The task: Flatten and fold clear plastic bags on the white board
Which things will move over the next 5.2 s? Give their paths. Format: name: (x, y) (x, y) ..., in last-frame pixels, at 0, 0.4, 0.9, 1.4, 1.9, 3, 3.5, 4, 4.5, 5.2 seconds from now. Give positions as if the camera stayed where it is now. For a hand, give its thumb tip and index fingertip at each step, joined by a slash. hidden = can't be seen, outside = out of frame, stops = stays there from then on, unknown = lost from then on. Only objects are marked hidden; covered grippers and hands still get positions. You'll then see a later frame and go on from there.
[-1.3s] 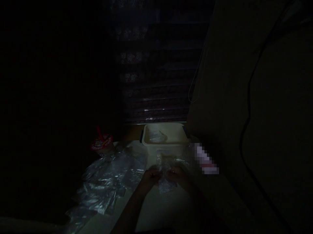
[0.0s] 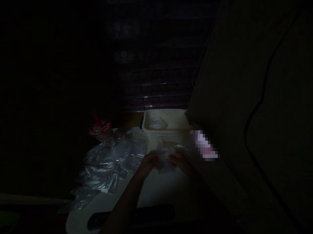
small folded clear plastic bag: (165, 160) (165, 159) (165, 162) (166, 162) (167, 155) hidden hidden (161, 155) (163, 158) (162, 163)
left hand: (161, 157)/(160, 162) (160, 156)/(160, 160) (159, 157)/(160, 158) (156, 158)/(160, 160) (161, 160)/(163, 150) (163, 163)/(162, 151) (163, 162)/(163, 152) (148, 157)/(150, 149) unknown
right hand: (167, 157)/(171, 162) (167, 157)/(172, 163) (169, 157)/(168, 160) (171, 153)/(167, 156) (175, 154)/(170, 147) (160, 163)/(160, 151) (161, 160)/(160, 151) (167, 151)/(162, 148) (165, 158)/(162, 158) (162, 156)/(160, 157)

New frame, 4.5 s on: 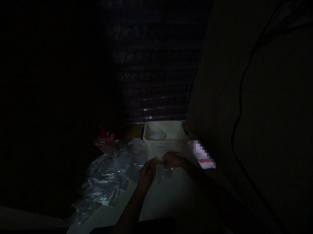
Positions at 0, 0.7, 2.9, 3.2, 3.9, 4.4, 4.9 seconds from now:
small folded clear plastic bag: (163, 169) (162, 174) (156, 133) stops
clear plastic bag: hidden hidden hidden hidden (127, 164) (134, 164) (152, 155)
right hand: (165, 169)/(163, 169) (162, 166)/(161, 167) (160, 124)/(161, 124) (162, 124)/(161, 123) (144, 158)/(143, 159) (148, 151)/(146, 155) (165, 141)/(166, 148)

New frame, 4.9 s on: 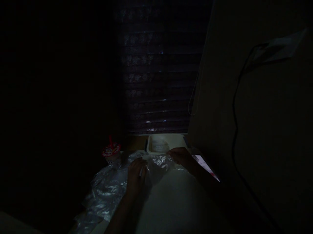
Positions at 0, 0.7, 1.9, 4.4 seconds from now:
clear plastic bag: (156, 166) (161, 171) (168, 176) (175, 188)
right hand: (168, 152)/(170, 160) (173, 182)/(169, 172) (179, 178)/(175, 168) (188, 226)/(181, 206)

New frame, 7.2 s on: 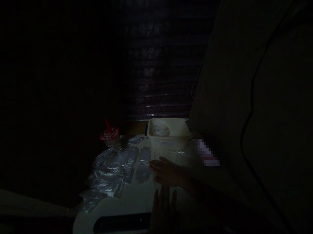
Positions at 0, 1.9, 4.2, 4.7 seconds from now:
right hand: (155, 181)/(149, 169) (174, 161)/(178, 169) unknown

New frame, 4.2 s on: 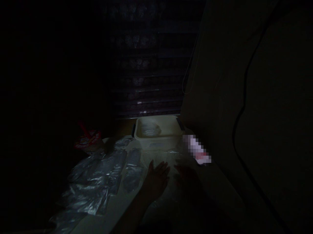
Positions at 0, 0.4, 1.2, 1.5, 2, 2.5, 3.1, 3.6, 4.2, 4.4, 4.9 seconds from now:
clear plastic bag: (165, 179) (165, 180) (166, 182) (164, 182) (162, 181) (159, 180) (162, 181) (162, 182) stops
left hand: (169, 179)/(172, 170) (169, 179)/(172, 170) (168, 176)/(173, 163) (147, 183)/(150, 176) (145, 189)/(146, 179) (146, 190)/(147, 179) (149, 186)/(151, 176) (151, 187)/(153, 177) (146, 181)/(151, 170) (147, 181)/(150, 168) (151, 183)/(151, 169)

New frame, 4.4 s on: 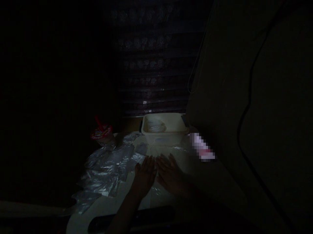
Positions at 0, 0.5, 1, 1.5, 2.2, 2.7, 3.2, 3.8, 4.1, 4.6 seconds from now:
clear plastic bag: (165, 174) (165, 174) (165, 174) (166, 176) (168, 178) (169, 178) (169, 179) (166, 178) (166, 177) (165, 175)
left hand: (153, 172)/(155, 160) (156, 174)/(157, 161) (150, 176)/(155, 163) (144, 195)/(150, 182) (148, 207)/(155, 186) (156, 194)/(163, 187) (157, 192)/(163, 183) (152, 185)/(157, 182) (151, 182)/(156, 177) (152, 178)/(153, 167)
right hand: (157, 177)/(154, 164) (160, 175)/(159, 162) (175, 174)/(169, 162) (184, 217)/(177, 205) unknown

